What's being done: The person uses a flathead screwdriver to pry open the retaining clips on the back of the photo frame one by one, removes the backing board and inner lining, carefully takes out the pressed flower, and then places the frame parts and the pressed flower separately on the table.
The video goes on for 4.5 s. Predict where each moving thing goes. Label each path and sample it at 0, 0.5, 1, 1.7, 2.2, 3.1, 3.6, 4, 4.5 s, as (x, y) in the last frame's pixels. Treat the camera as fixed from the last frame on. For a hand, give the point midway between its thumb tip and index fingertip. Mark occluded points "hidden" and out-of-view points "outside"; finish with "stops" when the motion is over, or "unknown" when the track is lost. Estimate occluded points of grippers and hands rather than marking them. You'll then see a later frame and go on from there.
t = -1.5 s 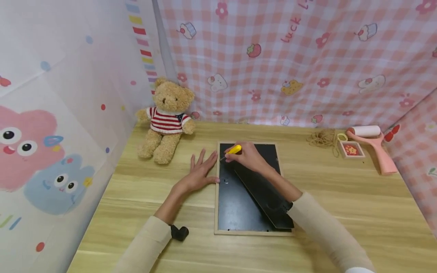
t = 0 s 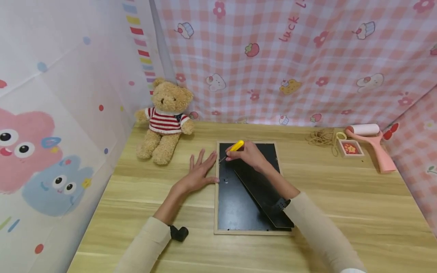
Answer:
yellow-handled screwdriver: (233, 150) (233, 147) (232, 149) (223, 148) (271, 136) (297, 155) (303, 167) (311, 184) (314, 191)
wooden photo frame: (250, 187) (250, 187) (250, 187) (250, 187) (252, 186) (249, 180) (252, 172) (256, 171) (258, 176)
black backing board with stand: (250, 187) (250, 187) (250, 187) (250, 187) (252, 186) (249, 180) (252, 172) (256, 171) (258, 176)
right hand: (225, 152) (226, 149) (225, 151) (218, 152) (265, 136) (290, 158) (296, 168) (302, 187) (302, 191)

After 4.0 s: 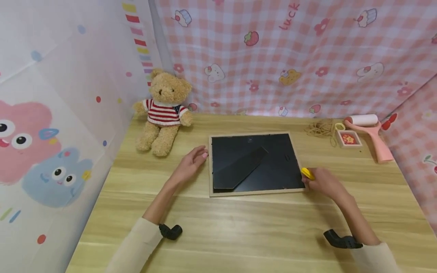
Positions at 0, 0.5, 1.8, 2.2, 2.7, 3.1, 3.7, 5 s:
yellow-handled screwdriver: (309, 175) (312, 182) (230, 168) (229, 169) (223, 165) (225, 167) (217, 167) (217, 162)
left hand: (206, 150) (214, 166) (212, 168) (210, 169) unknown
right hand: (300, 179) (300, 182) (226, 168) (223, 168) (217, 166) (220, 166) (212, 168) (212, 165)

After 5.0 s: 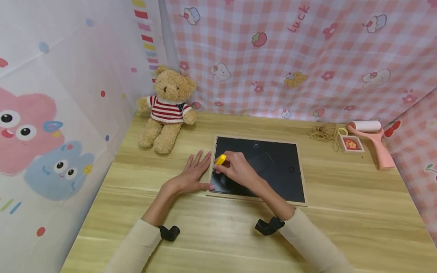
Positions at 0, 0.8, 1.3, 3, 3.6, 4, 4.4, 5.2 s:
yellow-handled screwdriver: (219, 162) (233, 140) (230, 140) hidden hidden (392, 200) stops
wooden photo frame: (257, 169) (257, 169) (257, 169) (257, 169) (257, 169) (257, 169) (258, 170) (255, 190)
black backing board with stand: (257, 169) (257, 169) (257, 169) (257, 169) (257, 169) (257, 169) (258, 170) (255, 190)
left hand: (212, 169) (212, 169) (212, 169) (213, 169) (214, 169) (213, 166) (220, 137) (212, 168)
right hand: (214, 164) (227, 140) (225, 140) unknown

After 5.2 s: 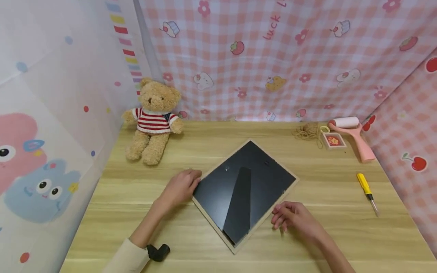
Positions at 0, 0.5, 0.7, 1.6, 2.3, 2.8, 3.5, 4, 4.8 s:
wooden photo frame: (245, 193) (243, 192) (239, 189) (235, 183) stops
black backing board with stand: (245, 193) (243, 192) (239, 189) (235, 184) (235, 183) (235, 183) (235, 183) (235, 182) (233, 178)
left hand: (202, 174) (208, 188) (205, 190) (201, 185) (203, 180) stops
right hand: (270, 208) (273, 190) (267, 181) (240, 176) (240, 176) (240, 175) (237, 175) (238, 174) (261, 166)

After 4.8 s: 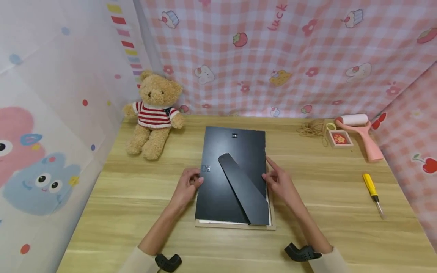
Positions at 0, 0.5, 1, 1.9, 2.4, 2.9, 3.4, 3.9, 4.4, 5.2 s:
black backing board with stand: (234, 175) (255, 167) (306, 185) (335, 196) stops
left hand: (203, 175) (220, 165) (264, 180) (295, 194) (301, 198) (295, 191) (212, 160) (206, 172) stops
right hand: (262, 164) (285, 160) (331, 179) (356, 188) unknown

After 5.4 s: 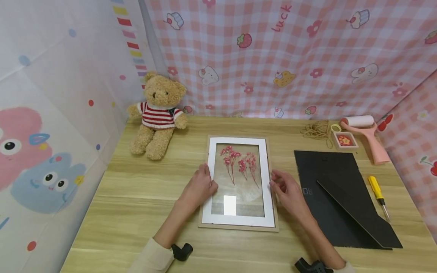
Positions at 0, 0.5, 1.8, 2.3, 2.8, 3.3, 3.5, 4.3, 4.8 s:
white mat liner: (238, 181) (238, 181) (238, 181) (239, 181) (238, 181) (239, 180) (242, 177) (301, 186) (316, 192)
left hand: (208, 170) (209, 171) (209, 171) (208, 171) (209, 171) (209, 171) (211, 170) (260, 176) (275, 183)
right hand: (268, 175) (263, 172) (266, 171) (264, 173) (267, 172) (263, 178) (266, 174) (328, 184) (343, 189)

